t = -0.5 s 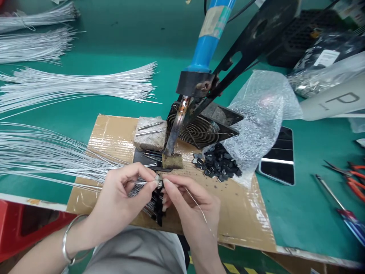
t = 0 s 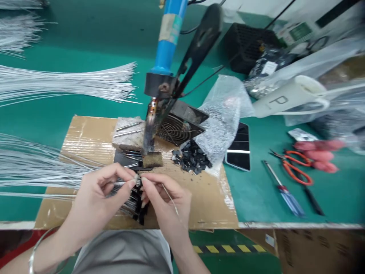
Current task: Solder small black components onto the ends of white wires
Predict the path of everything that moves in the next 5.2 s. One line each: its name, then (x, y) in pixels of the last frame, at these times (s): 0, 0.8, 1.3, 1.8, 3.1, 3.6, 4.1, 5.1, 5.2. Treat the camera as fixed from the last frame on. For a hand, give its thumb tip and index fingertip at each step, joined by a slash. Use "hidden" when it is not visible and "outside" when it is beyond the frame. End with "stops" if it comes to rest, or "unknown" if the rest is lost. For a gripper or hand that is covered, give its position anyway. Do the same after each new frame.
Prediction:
thin silver solder wire: (173, 202) (175, 204) (175, 196) (177, 192) (177, 193) (175, 194) (173, 194) stops
pair of white wires: (63, 196) (59, 179) (65, 169) (64, 161) (61, 161) stops
small black component: (140, 180) (144, 172) (145, 165) stops
left hand: (136, 181)/(136, 188) (137, 171)/(137, 177) (140, 163)/(139, 167) (139, 158)/(140, 163) stops
right hand: (148, 177)/(141, 177) (161, 178)/(159, 192) (156, 171)/(158, 182) (155, 167)/(159, 179) (155, 167)/(158, 179) (155, 167)/(157, 180) (154, 167)/(156, 179) stops

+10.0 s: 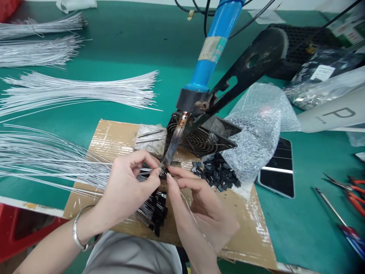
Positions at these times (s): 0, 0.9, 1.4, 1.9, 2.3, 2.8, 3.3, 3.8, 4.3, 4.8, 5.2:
thin silver solder wire: (191, 213) (191, 214) (192, 214) (192, 213) (191, 214) (192, 213) (192, 214) (193, 215) (233, 227) (212, 218) (217, 215)
pair of white wires: (86, 161) (86, 161) (85, 161) (85, 161) (85, 161) (85, 161) (86, 161) (85, 163) (81, 174) (80, 179) hidden
small black component: (163, 174) (163, 174) (163, 174) (162, 174) (163, 174) (163, 174) (162, 174) (164, 176) (155, 186) (155, 188) hidden
small brown block: (163, 184) (163, 184) (163, 184) (163, 184) (163, 184) (163, 184) (163, 184) (163, 184) (163, 184) (163, 184) (171, 174)
left hand: (158, 169)/(158, 174) (159, 170)/(158, 173) (158, 171)/(158, 175) (158, 170)/(158, 175) (158, 172)/(157, 176) (158, 171)/(158, 176) (157, 171)/(157, 175) (158, 173)/(157, 177) (147, 185)/(147, 192) (144, 192)/(147, 199) (143, 187)/(149, 191)
right hand: (170, 178)/(170, 186) (169, 177)/(169, 185) (170, 179)/(170, 185) (170, 179)/(170, 185) (170, 178)/(170, 186) (170, 178)/(170, 186) (169, 178)/(169, 183) (173, 179)/(172, 186) (237, 193)/(197, 189) (182, 172)/(185, 173) (178, 173)/(184, 173)

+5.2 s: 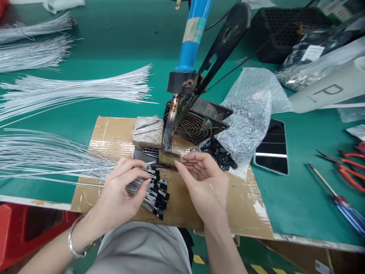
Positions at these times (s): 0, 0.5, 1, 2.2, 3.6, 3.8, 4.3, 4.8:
thin silver solder wire: (216, 194) (202, 189) (204, 194) (231, 209) (198, 216) (200, 216) (195, 218) (212, 204)
small brown block: (169, 159) (160, 161) (165, 159) stops
pair of white wires: hidden hidden hidden (74, 97) (71, 190) (72, 189) (76, 191) (71, 189)
left hand: (144, 176)/(151, 178) (148, 162)/(152, 155) (139, 152)/(142, 148) (77, 101)/(82, 104) (147, 191)/(149, 203) (148, 191)/(149, 202) (157, 196)/(154, 207) (151, 185)/(146, 196)
right hand: (177, 160)/(183, 159) (168, 163)/(172, 160) (173, 160)/(174, 155) (222, 168)/(197, 167) (162, 193)/(164, 203) (162, 194)/(163, 204) (167, 194)/(166, 210) (220, 180)/(181, 185)

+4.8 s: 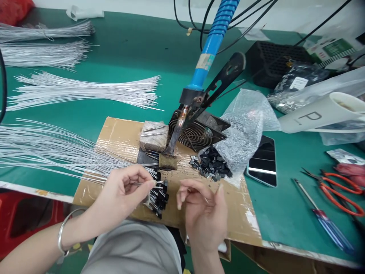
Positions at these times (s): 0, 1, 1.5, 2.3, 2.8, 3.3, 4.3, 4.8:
thin silver solder wire: (210, 202) (194, 207) (193, 206) (196, 205) (196, 203) (196, 203) stops
right hand: (218, 183)/(183, 185) (167, 185)/(161, 185) (166, 186)/(161, 188) (169, 187)/(163, 190) (168, 185)/(164, 189) (168, 183)/(163, 188) stops

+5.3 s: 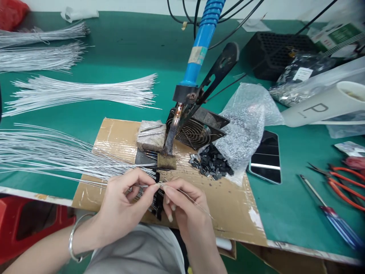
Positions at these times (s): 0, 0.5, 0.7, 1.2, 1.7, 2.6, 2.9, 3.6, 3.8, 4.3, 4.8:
thin silver solder wire: (196, 204) (196, 204) (195, 204) (199, 206) (239, 216) (201, 201) (197, 200) (197, 201) (195, 202) (192, 197) (191, 192)
pair of white wires: (86, 182) (86, 182) (86, 182) (88, 181) (85, 180) (89, 178) (91, 177) (92, 176) (92, 176) (94, 163) (96, 154)
tiny silvery connector piece: (161, 185) (162, 184) (162, 183) (159, 179) (155, 174) (159, 176) (160, 175) (160, 173) (161, 173) (161, 166) (161, 160)
small black component: hidden hidden hidden hidden (202, 173) (167, 178) (164, 176) (163, 176) (165, 176) (165, 168) (165, 162)
left hand: (154, 185)/(154, 194) (153, 182)/(153, 191) (153, 182)/(153, 191) (152, 178)/(152, 185) (150, 175)/(151, 179) (155, 177)/(154, 182) (156, 175)/(156, 180) (157, 174)/(157, 178) (157, 173)/(157, 178) (157, 166)/(157, 170) (158, 159)/(157, 162)
right hand: (165, 186)/(163, 193) (166, 186)/(161, 188) (165, 185)/(161, 187) (182, 181)/(171, 179) (207, 176)/(209, 177) (169, 173)/(167, 173) (164, 174)/(163, 174) (165, 172)/(163, 174) (173, 171)/(164, 172) (196, 176)/(188, 184) (174, 169)/(173, 176)

